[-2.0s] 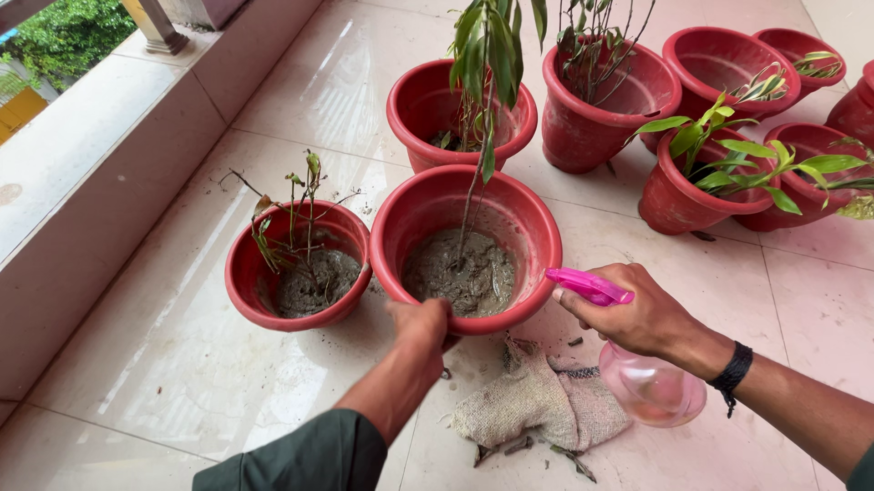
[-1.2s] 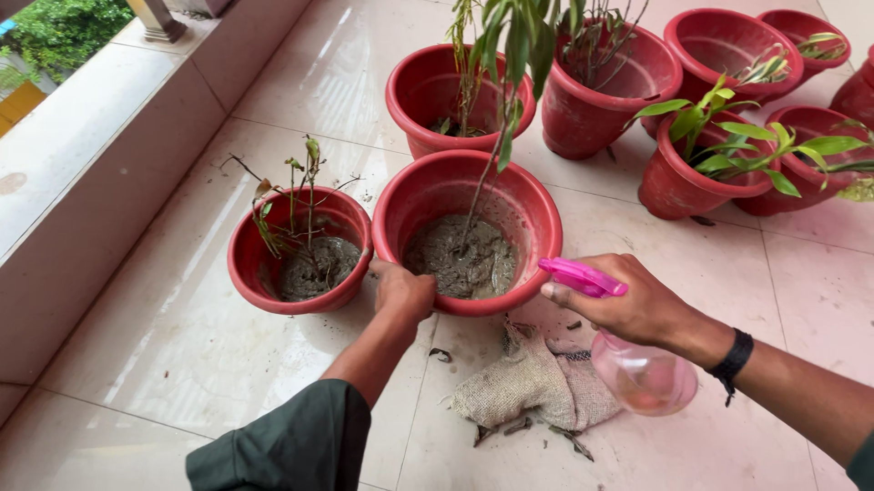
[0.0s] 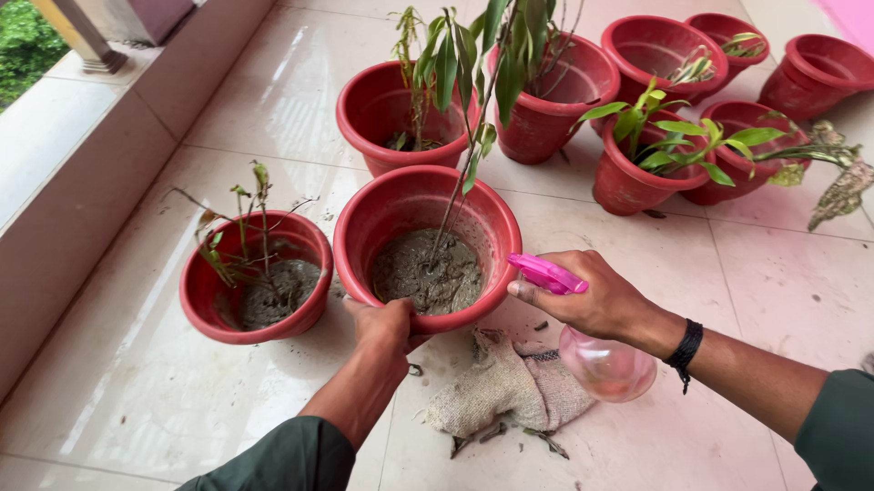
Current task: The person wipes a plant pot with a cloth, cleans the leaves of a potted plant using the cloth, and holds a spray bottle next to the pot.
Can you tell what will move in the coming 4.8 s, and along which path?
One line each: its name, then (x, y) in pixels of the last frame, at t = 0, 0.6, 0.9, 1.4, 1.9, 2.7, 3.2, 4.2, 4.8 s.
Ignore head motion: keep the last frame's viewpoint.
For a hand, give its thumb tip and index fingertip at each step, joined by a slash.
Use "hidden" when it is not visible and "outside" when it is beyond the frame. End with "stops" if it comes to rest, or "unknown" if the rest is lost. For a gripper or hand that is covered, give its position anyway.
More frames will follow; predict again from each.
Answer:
red pot with tall leafy plant: (427, 251) (456, 247) (454, 243) (448, 253) (453, 262) (463, 254) stops
pink spray bottle: (594, 333) (618, 342) (623, 342) (629, 349) (621, 360) (577, 347) (576, 349) (596, 347) (600, 352)
left hand: (409, 307)/(359, 295) (432, 290)/(416, 288) (450, 297)/(445, 304) (418, 307)/(411, 311) (415, 309)/(407, 306) (439, 310)/(437, 314) (439, 302)/(406, 306) (415, 299)/(391, 287) (419, 302)/(407, 292)
right hand: (511, 292)/(544, 304) (536, 295)/(532, 288) (549, 287)/(574, 311) (553, 300)/(562, 305) (537, 315)/(548, 321) (497, 299)/(513, 311) (496, 300)/(502, 304) (523, 298)/(532, 291) (525, 302)/(545, 318)

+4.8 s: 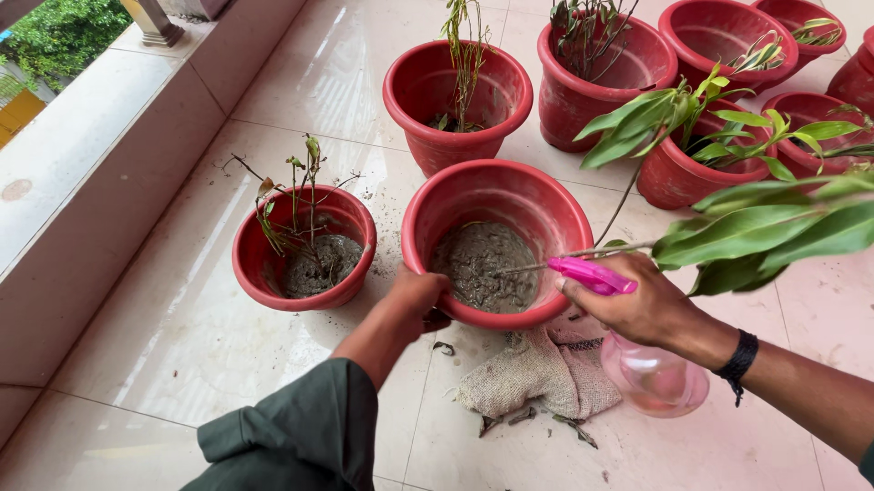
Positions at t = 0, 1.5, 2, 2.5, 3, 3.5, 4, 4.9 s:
pink spray bottle: (639, 341) (647, 346) (651, 343) (653, 349) (640, 346) (666, 364) (667, 363) (650, 353)
left hand: (449, 283)/(437, 273) (438, 276)/(404, 252) (450, 286)/(434, 269) (469, 286)/(452, 286) (488, 292)/(475, 303) (440, 290)/(437, 288) (448, 302)/(455, 298) (461, 292)/(452, 287)
right hand: (562, 287)/(581, 304) (569, 302)/(574, 286) (576, 293)/(579, 273) (584, 295)/(581, 271) (591, 292)/(584, 269) (593, 316)/(591, 318) (578, 308)/(596, 323) (571, 299)/(587, 316)

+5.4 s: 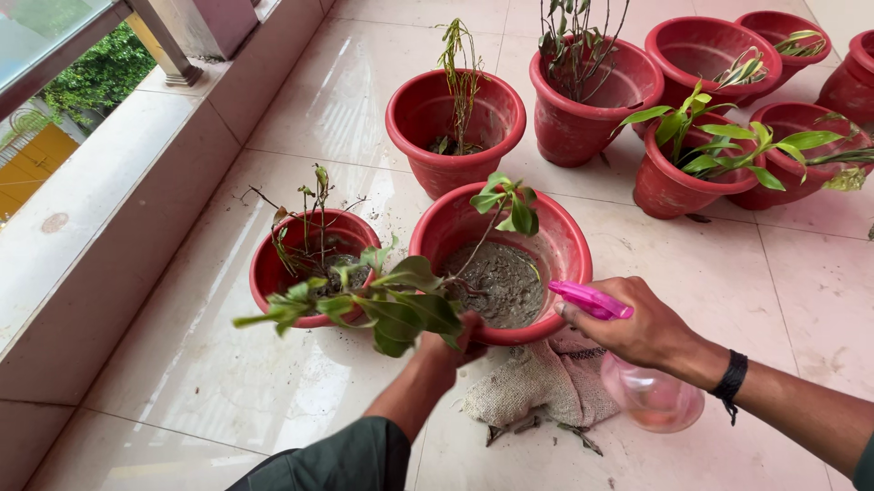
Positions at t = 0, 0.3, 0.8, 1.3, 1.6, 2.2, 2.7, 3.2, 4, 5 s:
red pot with tall leafy plant: (500, 263) (499, 265) (503, 265) (501, 263) (494, 270) (499, 267) (496, 258) (494, 256) (491, 256) (486, 251)
pink spray bottle: (639, 361) (641, 355) (646, 355) (652, 359) (653, 355) (660, 361) (661, 359) (656, 358) (656, 363) (649, 361)
left hand: (482, 317)/(477, 320) (475, 313)/(451, 307) (467, 313)/(457, 308) (471, 315)/(460, 309) (467, 319)/(460, 318) (472, 314)/(464, 311) (476, 313)/(467, 313) (498, 312)/(497, 324) (476, 309)/(464, 315) (466, 307)/(465, 314)
right hand: (565, 312)/(580, 327) (569, 308)/(561, 294) (574, 306)/(567, 286) (581, 308)/(583, 317) (584, 305)/(582, 300) (583, 312)/(593, 318) (588, 313)/(601, 323) (582, 311)/(589, 316) (580, 315)/(588, 324) (575, 314)/(570, 314)

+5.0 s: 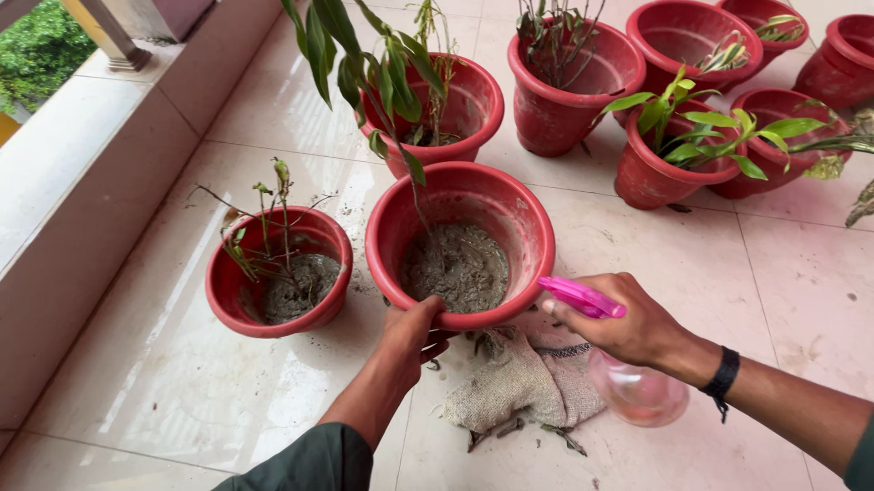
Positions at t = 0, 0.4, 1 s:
right hand: (551, 310)/(546, 309) (545, 311)/(552, 317) (540, 307)/(566, 327)

